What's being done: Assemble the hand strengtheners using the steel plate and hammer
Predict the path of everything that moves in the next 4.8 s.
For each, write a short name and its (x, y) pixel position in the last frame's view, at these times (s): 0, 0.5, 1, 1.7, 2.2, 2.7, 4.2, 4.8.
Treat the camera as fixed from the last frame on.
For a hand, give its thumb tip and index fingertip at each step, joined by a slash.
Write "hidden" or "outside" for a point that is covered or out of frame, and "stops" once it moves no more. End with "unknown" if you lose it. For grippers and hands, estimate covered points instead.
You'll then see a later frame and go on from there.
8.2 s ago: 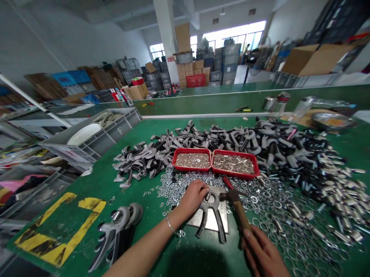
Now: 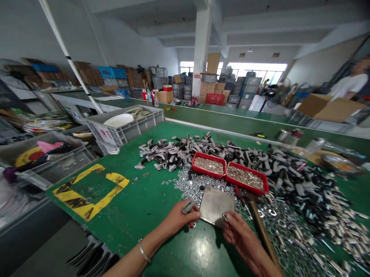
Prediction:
grey and black spring-holder handle: (188, 209) (198, 225) (198, 232) (205, 220) (213, 259) (207, 214) (225, 220) (222, 227)
steel coil spring: (225, 218) (222, 227) (222, 233) (226, 226) (218, 243) (209, 207) (219, 207) (216, 211)
adjustment screw with black knob: hidden hidden hidden hidden hidden hidden (350, 257) (235, 238)
left hand: (202, 214)/(199, 213) (213, 225)/(212, 224) (214, 234)/(214, 232) (204, 227)/(206, 211) (220, 267)/(223, 257) (216, 211)/(215, 217) (226, 210)/(228, 220) (223, 216)/(224, 222)
right hand: (229, 216)/(228, 219) (223, 226)/(222, 230) (221, 234)/(220, 231) (227, 229)/(225, 224) (222, 236)/(218, 237) (246, 224)/(244, 226) (336, 260)/(332, 254) (238, 246)/(234, 238)

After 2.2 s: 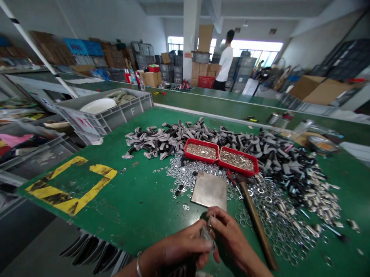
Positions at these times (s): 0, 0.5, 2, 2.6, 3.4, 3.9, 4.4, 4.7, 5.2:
grey and black spring-holder handle: (206, 239) (200, 199) (217, 203) (214, 209) (209, 215) (205, 214) (212, 216) (211, 211) (220, 199)
steel coil spring: (210, 224) (201, 192) (212, 191) (208, 195) (206, 203) (203, 204) (210, 208) (208, 202) (225, 191)
adjustment screw with black knob: hidden hidden (325, 223) (227, 218) (215, 224) (211, 224) (217, 221) (219, 216) (221, 208)
left hand: (212, 245)/(215, 235) (209, 195)/(207, 200) (218, 194)/(220, 201) (215, 199)/(216, 204) (212, 207)/(210, 211) (209, 209)/(208, 212) (214, 211)/(215, 212) (211, 204)/(213, 206) (223, 198)/(222, 197)
right hand: (214, 217)/(210, 218) (237, 203)/(236, 206) (314, 226)/(310, 222) (229, 225)/(226, 218) (220, 213)/(214, 240) (213, 223)/(210, 234) (220, 215)/(215, 235) (217, 220)/(216, 225) (225, 213)/(219, 227)

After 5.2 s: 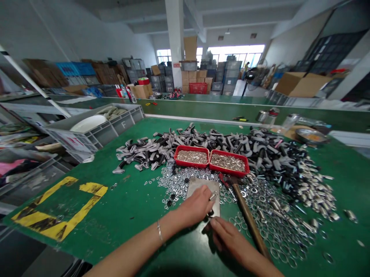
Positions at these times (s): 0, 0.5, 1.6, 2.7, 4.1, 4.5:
wooden-handled hammer: (247, 214) (243, 203) hidden (232, 198) (234, 206) (234, 206)
grey and black spring-holder handle: (208, 206) (199, 195) (200, 196) (201, 200) (210, 205) (207, 231)
grey and black hooked handle: hidden hidden hidden hidden (193, 174) (185, 224)
steel coil spring: (212, 197) (209, 191) (208, 192) hidden hidden (206, 205)
adjustment screw with black knob: (210, 215) (203, 203) (202, 204) (201, 206) hidden hidden
right hand: (212, 221)/(209, 236) (240, 216)/(237, 221) unknown

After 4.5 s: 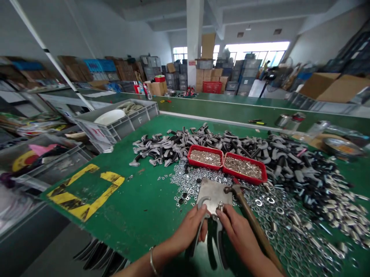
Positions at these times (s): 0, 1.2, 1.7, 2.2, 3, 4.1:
grey and black spring-holder handle: (220, 235) (220, 231) (214, 208) (214, 208) (214, 208) (218, 204)
grey and black hooked handle: (198, 224) (213, 219) (207, 192) (207, 192) (211, 192) (212, 192)
steel coil spring: (220, 208) hidden (220, 194) stops
left hand: (204, 205)/(210, 215) (227, 234)/(220, 215) (234, 169)/(230, 169) (235, 161)/(234, 161) (214, 193)/(213, 194) (220, 207)/(219, 196)
right hand: (219, 211)/(220, 216) (223, 208)/(221, 210) (242, 167)/(243, 169) (243, 165)/(241, 165) (225, 275)/outside (232, 193)/(233, 188)

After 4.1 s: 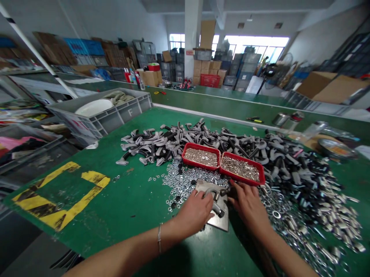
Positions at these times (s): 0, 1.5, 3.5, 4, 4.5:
grey and black spring-holder handle: (213, 208) (209, 220) (200, 211) stops
grey and black hooked handle: (207, 195) (223, 216) (215, 209) (215, 209) (215, 213)
steel coil spring: (216, 197) (208, 200) (205, 193) stops
adjustment screw with black knob: (221, 214) (198, 212) (194, 199) (194, 199) hidden
left hand: (216, 213)/(215, 200) (209, 214)/(204, 199) (195, 154)/(195, 155) (196, 155)/(194, 152) (201, 191)/(199, 194)
right hand: (229, 197)/(230, 191) (235, 193)/(238, 196) (213, 161)/(213, 164) (215, 161)/(214, 163) (210, 202)/(209, 203)

